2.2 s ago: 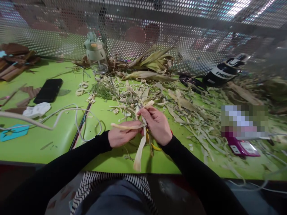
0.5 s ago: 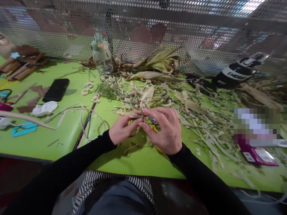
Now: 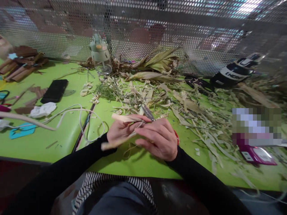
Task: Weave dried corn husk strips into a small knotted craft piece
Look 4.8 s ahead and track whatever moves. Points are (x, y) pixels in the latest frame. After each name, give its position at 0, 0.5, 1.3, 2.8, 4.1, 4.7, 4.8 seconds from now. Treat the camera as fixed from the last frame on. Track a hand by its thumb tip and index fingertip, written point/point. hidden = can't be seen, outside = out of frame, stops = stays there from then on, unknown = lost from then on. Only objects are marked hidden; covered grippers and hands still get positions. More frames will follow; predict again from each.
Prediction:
knotted corn husk strips: (141, 124) (144, 126) (145, 126) (144, 126) (147, 122) stops
left hand: (145, 123)/(148, 122) (145, 129)/(136, 122) (145, 129)/(142, 128) (146, 124)/(140, 128) (143, 124)/(143, 119) (148, 126)/(145, 121) (147, 124)/(144, 120)
right hand: (141, 135)/(137, 130) (147, 127)/(141, 125) (149, 123)/(149, 127) (144, 121)/(144, 122) (152, 119)/(150, 118) (151, 117)/(153, 118) (152, 116)/(152, 118)

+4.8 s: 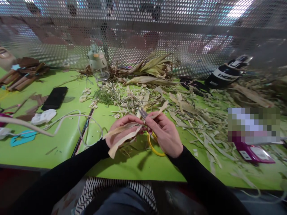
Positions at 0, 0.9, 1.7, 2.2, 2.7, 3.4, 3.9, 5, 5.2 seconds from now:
knotted corn husk strips: (143, 125) (138, 121) (135, 119) (138, 124) (137, 122) (132, 127) (132, 128) (140, 124) (140, 125)
left hand: (142, 126)/(140, 122) (138, 121)/(138, 117) (136, 119)/(132, 117) (140, 129)/(137, 125) (140, 127)/(137, 124) (136, 136)/(137, 124) (138, 140)/(139, 113) (144, 126)/(137, 124) (143, 127)/(138, 126)
right hand: (147, 118)/(147, 120) (140, 133)/(131, 132) (138, 126)/(139, 122) (140, 125)/(140, 126) (138, 122)/(144, 121) (135, 132)/(130, 131) (134, 133)/(135, 125) (144, 123)/(144, 122) (145, 125)/(143, 122)

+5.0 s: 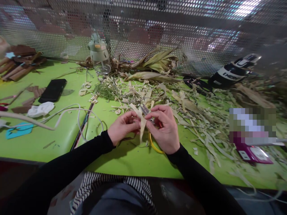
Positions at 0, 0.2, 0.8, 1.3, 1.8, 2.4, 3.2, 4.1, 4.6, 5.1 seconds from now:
left hand: (147, 123)/(140, 121) (146, 124)/(140, 123) (144, 122)/(139, 123) (145, 123)/(140, 123) (146, 130)/(144, 122) (148, 129)/(144, 123) (147, 128)/(144, 122) (141, 118)/(136, 110) (141, 117)/(140, 109) (145, 124)/(142, 119)
right hand: (146, 120)/(146, 119) (148, 122)/(145, 118) (147, 126)/(142, 127) (149, 125)/(146, 126) (150, 125)/(146, 126) (150, 126)/(144, 127) (150, 122)/(147, 122) (140, 125)/(141, 130) (136, 128)/(141, 136) (154, 112)/(154, 126)

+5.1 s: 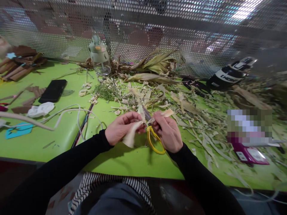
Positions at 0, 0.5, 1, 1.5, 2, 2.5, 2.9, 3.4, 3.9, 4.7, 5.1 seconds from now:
knotted corn husk strips: (145, 123) (146, 124) (148, 130) (149, 130) (141, 127) (143, 123) (143, 126) (143, 121) (141, 120) (141, 124) (141, 124)
left hand: (143, 124)/(141, 120) (146, 126)/(142, 119) (150, 133)/(145, 128) (149, 132)/(146, 127) (149, 139)/(147, 137) (144, 124)/(144, 121) (144, 125)/(142, 124) (144, 123)/(139, 119) (146, 123)/(143, 120) (145, 128)/(143, 127) (144, 126)/(139, 130)
right hand: (153, 113)/(153, 127) (148, 117)/(149, 120) (148, 115)/(152, 119) (161, 108)/(153, 110) (140, 124)/(138, 125) (145, 125)/(147, 122) (148, 124)/(150, 123) (145, 120)/(144, 126) (143, 119)/(143, 122) (146, 118)/(141, 119) (143, 125)/(141, 123)

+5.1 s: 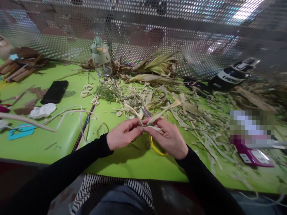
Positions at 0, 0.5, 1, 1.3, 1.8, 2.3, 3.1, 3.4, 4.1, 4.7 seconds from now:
knotted corn husk strips: (143, 125) (145, 126) (146, 131) (144, 124) (143, 124) (144, 126) (141, 120) (139, 119) (142, 122) (141, 121)
left hand: (147, 128)/(142, 132) (146, 127)/(143, 136) (148, 131)/(145, 139) (144, 127)/(143, 126) (145, 125)/(143, 123) (141, 120)/(145, 125) (136, 115)/(140, 117) (138, 115)/(139, 116) (143, 123)/(142, 119) (143, 120)/(143, 117)
right hand: (145, 127)/(144, 125) (146, 125)/(143, 127) (144, 121)/(143, 125) (147, 124)/(151, 129) (150, 126)/(154, 131) (155, 118)/(152, 123) (150, 120)/(155, 117) (139, 128)/(140, 132) (139, 134)/(145, 142) (137, 134)/(143, 143)

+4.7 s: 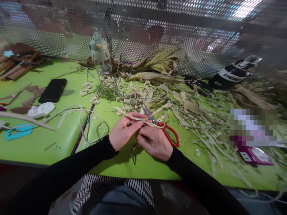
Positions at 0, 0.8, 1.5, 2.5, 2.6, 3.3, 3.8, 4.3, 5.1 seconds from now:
knotted corn husk strips: (143, 121) (143, 120) (141, 114) (139, 110) (141, 112) (142, 116) (140, 117) (140, 117) (142, 119)
left hand: (145, 120)/(144, 117) (144, 120)/(143, 118) (141, 111)/(138, 109) (139, 111)/(139, 104) (140, 110)/(138, 105) (144, 116)/(139, 113) (143, 114)/(137, 110) (143, 116)/(138, 111) (146, 122)/(144, 117)
right hand: (138, 135)/(144, 143) (153, 116)/(148, 115) (142, 125)/(141, 127) (135, 129)/(137, 132) (139, 125)/(140, 129) (145, 118)/(146, 119) (144, 122)/(142, 120) (143, 125)/(139, 122) (147, 120)/(144, 118)

